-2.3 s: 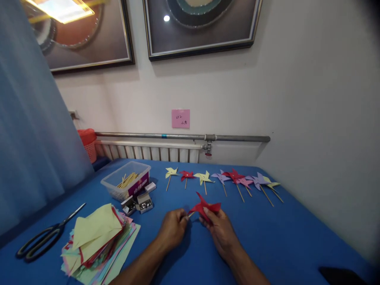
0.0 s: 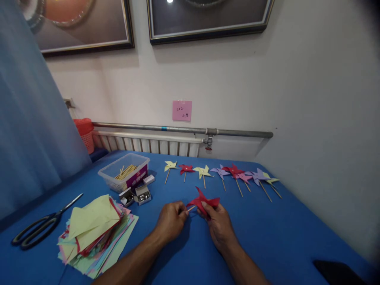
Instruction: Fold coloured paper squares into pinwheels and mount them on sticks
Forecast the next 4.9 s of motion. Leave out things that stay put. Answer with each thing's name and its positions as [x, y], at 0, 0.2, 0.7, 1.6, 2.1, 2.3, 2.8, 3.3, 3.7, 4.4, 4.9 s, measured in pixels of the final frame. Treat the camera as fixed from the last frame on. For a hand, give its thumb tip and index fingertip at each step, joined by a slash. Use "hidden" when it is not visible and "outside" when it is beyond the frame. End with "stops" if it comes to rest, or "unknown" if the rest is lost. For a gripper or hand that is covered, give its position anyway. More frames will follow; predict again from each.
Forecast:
red paper pinwheel: [203, 203] [203, 203] [203, 202] [203, 203] [203, 202] [203, 202] [203, 201] [206, 200] [214, 197] [181, 172] [181, 172]
thin wooden stick: [191, 209] [191, 209] [191, 209] [192, 209] [192, 209] [192, 209] [192, 209] [194, 209] [198, 210] [185, 198] [185, 196]
left hand: [185, 212]/[187, 216] [185, 212]/[186, 216] [186, 212]/[187, 217] [187, 212]/[187, 218] [187, 212]/[187, 218] [187, 212]/[187, 218] [188, 212]/[188, 218] [187, 213]/[188, 218] [184, 218]/[186, 221] [192, 207]/[185, 211] [190, 208]/[187, 212]
right hand: [200, 200]/[202, 199] [200, 200]/[202, 199] [200, 200]/[203, 199] [201, 200]/[203, 200] [201, 199]/[205, 199] [201, 199]/[205, 199] [201, 199]/[203, 199] [205, 197]/[208, 198] [212, 193]/[217, 195] [190, 214]/[189, 219] [190, 215]/[189, 219]

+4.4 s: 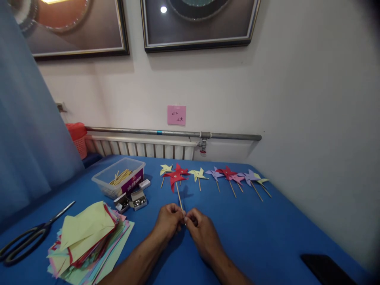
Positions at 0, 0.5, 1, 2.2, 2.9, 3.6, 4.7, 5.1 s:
red paper pinwheel: [176, 176] [177, 175] [176, 175] [207, 171] stops
thin wooden stick: [180, 201] [181, 198] [181, 199] [212, 185] [209, 184] stops
pale yellow pinwheel paper: [85, 224] [85, 224] [85, 224] [85, 224] [85, 224] [85, 224] [87, 221] [103, 220]
left hand: [187, 210]/[181, 214] [186, 211]/[183, 215] [184, 212]/[182, 218] [186, 218]/[186, 224] [186, 218]/[186, 223] [183, 216]/[182, 221] [70, 239]/[76, 236] [86, 213]/[91, 211]
right hand: [186, 217]/[185, 222] [186, 218]/[185, 222] [185, 216]/[185, 222] [217, 192]/[216, 194] [212, 194]/[209, 194] [184, 210]/[189, 224] [178, 219]/[185, 233] [178, 219]/[185, 233]

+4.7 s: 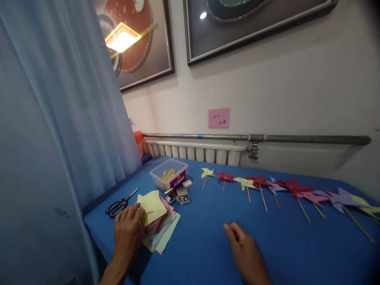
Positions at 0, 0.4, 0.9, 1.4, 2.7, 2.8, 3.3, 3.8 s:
pale yellow pinwheel paper: [150, 203] [162, 205] [151, 206] [223, 202] [237, 221] [238, 221] [241, 226] [242, 226]
left hand: [141, 213]/[144, 212] [152, 197]/[154, 196] [141, 203]/[145, 200] [219, 195]/[215, 199] [232, 213]/[227, 213] [233, 214]/[225, 213] [228, 218]/[235, 219] [225, 218]/[238, 219]
right hand: [224, 224]/[232, 241] [224, 224]/[231, 241] [222, 223]/[230, 240] [232, 220]/[230, 225] [237, 215]/[233, 211] [238, 214]/[235, 210] [236, 216]/[234, 217] [239, 211]/[232, 215]

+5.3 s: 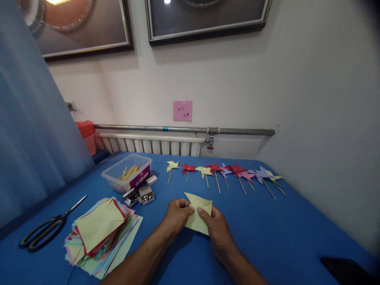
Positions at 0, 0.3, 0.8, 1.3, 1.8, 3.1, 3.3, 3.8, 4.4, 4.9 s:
pale yellow pinwheel paper: [198, 213] [197, 213] [197, 213] [198, 216] [198, 216] [197, 216] [191, 210] [191, 211] [195, 214] [195, 214]
left hand: [196, 207]/[190, 209] [196, 206]/[189, 209] [196, 207]/[189, 210] [195, 208]/[189, 210] [196, 208]/[190, 210] [197, 207]/[188, 210] [191, 201]/[182, 204] [191, 203]/[184, 206] [197, 207]/[190, 210] [196, 202]/[193, 210]
right hand: [196, 205]/[195, 202] [197, 204]/[195, 202] [204, 199]/[198, 203] [197, 203]/[197, 206] [200, 201]/[198, 206] [196, 205]/[199, 205] [200, 204]/[199, 196] [193, 208]/[190, 209] [194, 206]/[196, 203] [197, 205]/[199, 204]

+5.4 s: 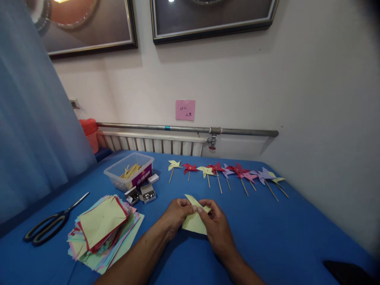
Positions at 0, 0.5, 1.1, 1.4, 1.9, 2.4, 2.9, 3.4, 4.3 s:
pale yellow pinwheel paper: [196, 215] [184, 201] [191, 202] [194, 204] [197, 209] [199, 211] [199, 211] [198, 209] [200, 207]
left hand: [200, 207]/[193, 210] [186, 193]/[179, 197] [192, 197]/[185, 202] [197, 201]/[191, 206] [200, 205]/[195, 208] [201, 210]/[196, 211] [199, 209]/[193, 211] [182, 196]/[183, 200] [146, 187]/[146, 187]
right hand: [197, 205]/[198, 204] [195, 211]/[192, 198] [193, 211]/[191, 211] [197, 206]/[197, 214] [196, 205]/[196, 203] [195, 205]/[195, 206] [195, 206]/[193, 206] [197, 206]/[197, 206] [199, 204]/[199, 204]

